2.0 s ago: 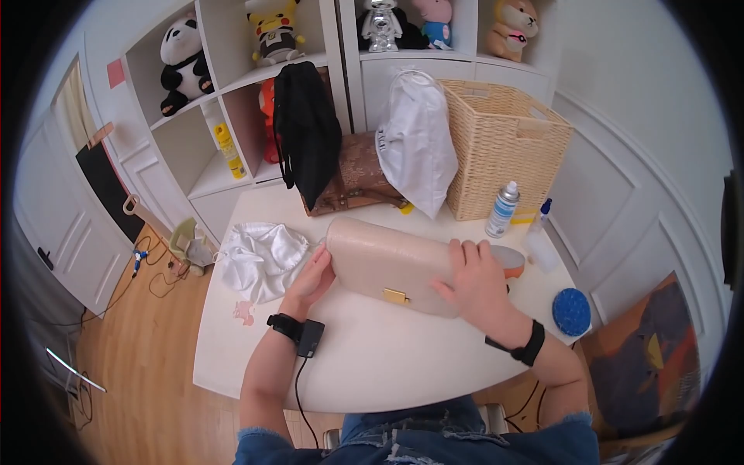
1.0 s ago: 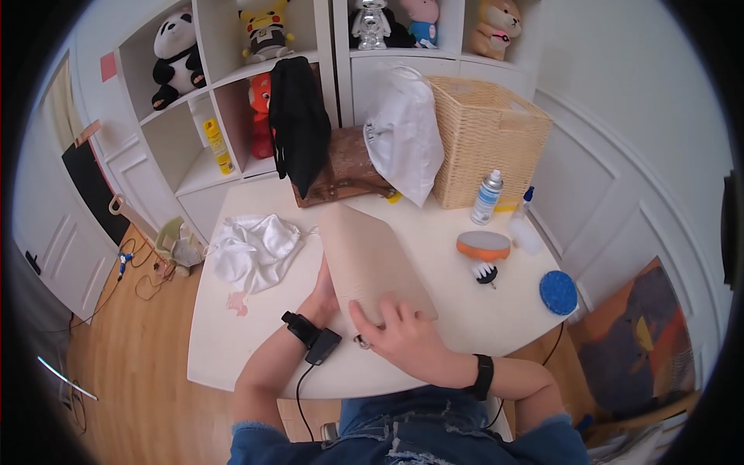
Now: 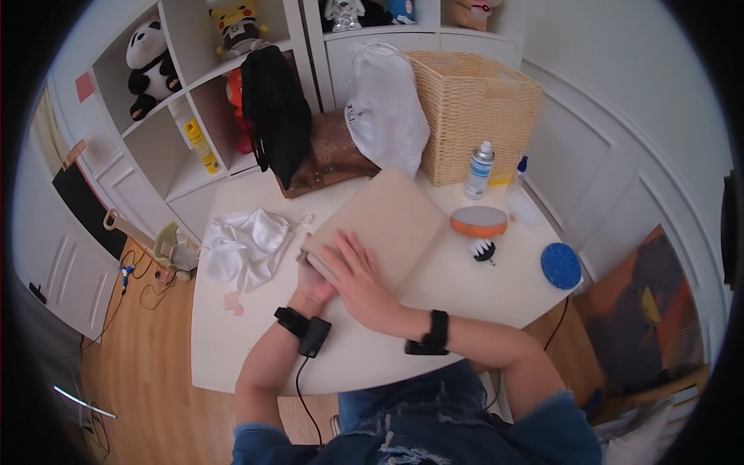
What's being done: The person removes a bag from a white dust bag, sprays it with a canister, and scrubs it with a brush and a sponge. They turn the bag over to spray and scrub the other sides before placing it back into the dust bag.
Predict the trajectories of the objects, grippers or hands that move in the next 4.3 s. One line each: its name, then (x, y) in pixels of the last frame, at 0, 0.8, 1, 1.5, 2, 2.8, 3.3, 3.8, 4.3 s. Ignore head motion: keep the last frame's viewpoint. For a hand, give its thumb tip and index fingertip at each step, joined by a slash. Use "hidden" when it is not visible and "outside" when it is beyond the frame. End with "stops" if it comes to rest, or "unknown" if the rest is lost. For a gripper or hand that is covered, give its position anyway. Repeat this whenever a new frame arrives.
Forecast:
beige leather handbag: (378, 232) (365, 236) (362, 240) (365, 240) stops
black brush with white bristles: (482, 249) (482, 249) (482, 249) (482, 249) (482, 249) (492, 201) (477, 202) stops
blue and silver spray canister: (479, 171) (479, 171) (479, 171) (479, 171) (479, 171) (479, 171) (479, 171) (434, 196) (409, 233)
left hand: (304, 236)/(338, 230) (271, 231)/(316, 220) (270, 234)/(315, 222) (275, 230)/(314, 217) (275, 230)/(315, 217) (276, 230)/(315, 216) (275, 229)/(319, 216) stops
right hand: (337, 283)/(326, 251) (418, 244)/(432, 204) (420, 245)/(430, 206) (506, 238)/(499, 215) (505, 219)/(509, 202) (499, 213)/(494, 185) (477, 165)/(495, 135) (418, 200)/(424, 154) (402, 239)/(390, 206)

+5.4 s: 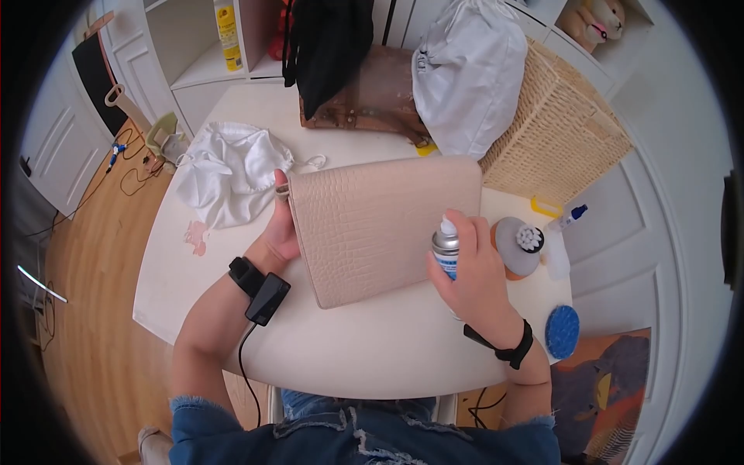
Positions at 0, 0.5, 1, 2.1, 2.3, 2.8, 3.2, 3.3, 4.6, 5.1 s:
black brush with white bristles: (529, 238) (529, 238) (529, 238) (533, 241) (530, 242) (446, 259) (328, 289) (334, 287) (374, 243) (452, 187)
blue and silver spray canister: (448, 252) (422, 277) (532, 178) (527, 188) stops
left hand: (267, 171)/(338, 175) (266, 172)/(336, 178) (275, 169)/(339, 175) (275, 168)/(340, 176) (277, 169)/(341, 177) (278, 169)/(342, 178) (277, 171)/(341, 179) (276, 171)/(339, 181) (261, 183)/(337, 188) (304, 217)/(340, 188)
right hand: (427, 264)/(437, 219) (417, 282)/(422, 237) (525, 161)/(554, 146) (532, 256)/(545, 228) (526, 257)/(535, 228) (453, 273)/(466, 223) (335, 315)/(339, 268) (333, 318)/(344, 270) (371, 253)/(387, 196) (427, 197)/(454, 164)

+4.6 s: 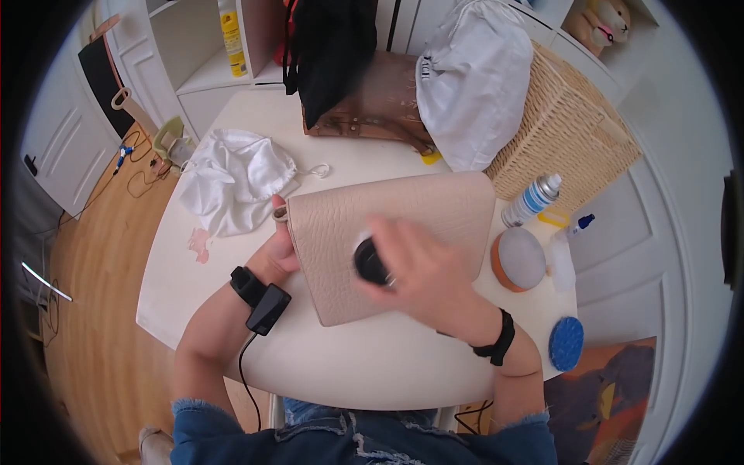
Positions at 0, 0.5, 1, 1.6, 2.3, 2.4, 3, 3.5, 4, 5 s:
beige leather handbag: (389, 244) (391, 251) (392, 251) (385, 255) (384, 253) (390, 249) (383, 234) (383, 227) (387, 228) (391, 237)
black brush with white bristles: (372, 259) (453, 203) (478, 186) (332, 181) (307, 323) (301, 277) (318, 232) (392, 251) (422, 270) (484, 217)
left hand: (263, 193)/(339, 199) (303, 230)/(343, 199) (297, 248)/(350, 202) (294, 254)/(348, 239) (292, 244)/(360, 218) (299, 230)/(356, 218) (294, 193)/(354, 198) (302, 183)/(349, 194) (298, 180)/(348, 188) (283, 185)/(341, 189)
right hand: (370, 267)/(386, 211) (428, 211)/(456, 177) (462, 178)/(483, 170) (328, 183)/(343, 168) (330, 317)/(322, 316) (324, 276)/(317, 269) (319, 259)/(323, 228) (396, 261)/(403, 230) (423, 294)/(431, 254) (465, 248)/(481, 209)

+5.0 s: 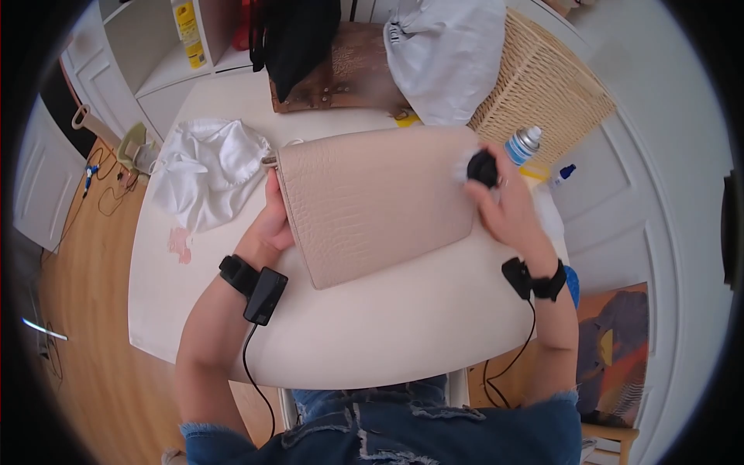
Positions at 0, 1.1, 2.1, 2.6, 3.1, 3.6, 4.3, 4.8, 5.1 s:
black brush with white bristles: (479, 167) (487, 132) (380, 212) (408, 220) (449, 198) (462, 229) (484, 214) (408, 251) (423, 232)
right hand: (461, 202)/(471, 161) (468, 139)/(484, 122) (378, 231)/(385, 190) (412, 247)/(407, 204) (447, 227)/(441, 187) (467, 251)/(460, 217) (465, 240)/(476, 208) (405, 278)/(407, 238) (412, 250)/(428, 210)

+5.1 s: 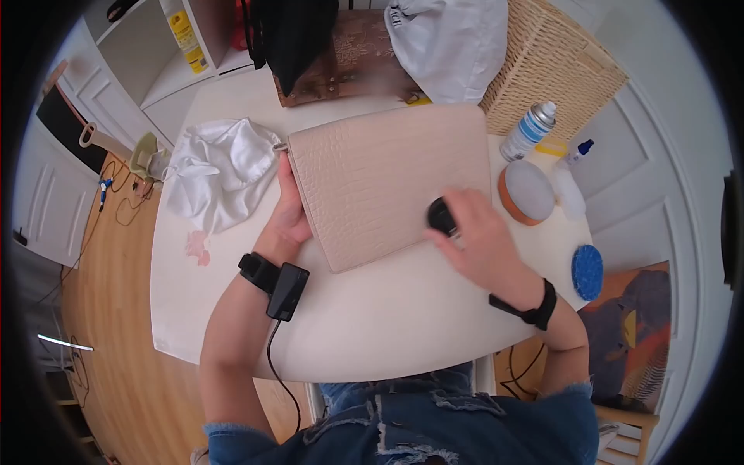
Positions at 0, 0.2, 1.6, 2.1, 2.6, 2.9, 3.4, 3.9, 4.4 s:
black brush with white bristles: (442, 216) (370, 260) (317, 127) (366, 105) (286, 122) (485, 90) (323, 217) (355, 250) (366, 214)
left hand: (276, 150)/(335, 145) (273, 153)/(337, 142) (282, 149)/(346, 146) (286, 159)/(346, 155) (273, 162)/(340, 151) (271, 158)/(345, 140) (263, 162)/(333, 146) stops
right hand: (432, 236)/(446, 194) (381, 280)/(375, 233) (304, 157)/(310, 107) (347, 94)/(364, 90) (279, 120)/(309, 113) (469, 79)/(489, 93) (326, 218)/(335, 177) (366, 251)/(359, 224) (369, 230)/(367, 194)

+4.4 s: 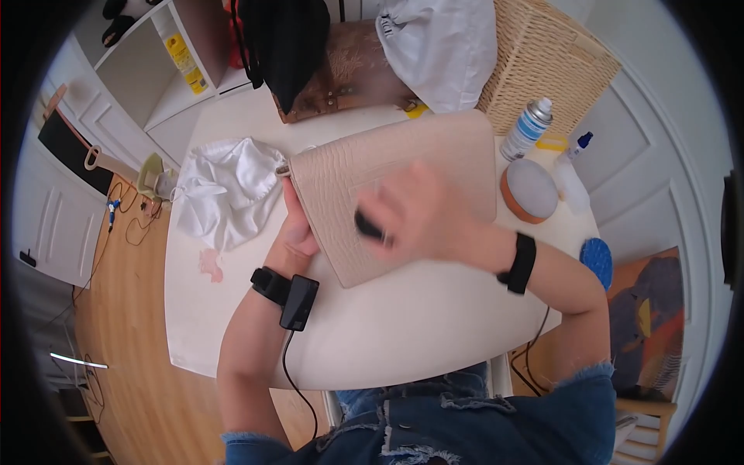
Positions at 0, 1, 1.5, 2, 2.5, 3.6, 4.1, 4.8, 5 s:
black brush with white bristles: (371, 223) (452, 206) (493, 101) (451, 101) (466, 226) (407, 263) (489, 156) (495, 163) (495, 163)
left hand: (270, 177)/(337, 160) (271, 176)/(336, 160) (275, 181)/(344, 151) (271, 179)/(335, 164) (270, 177)/(333, 162) (281, 165)/(339, 154) stops
right hand: (375, 238)/(370, 205) (451, 228)/(449, 191) (481, 88)/(492, 96) (435, 90)/(455, 100) (462, 233)/(465, 205) (417, 275)/(417, 237) (494, 169)/(491, 145) (540, 192)/(554, 177) (534, 196)/(552, 175)

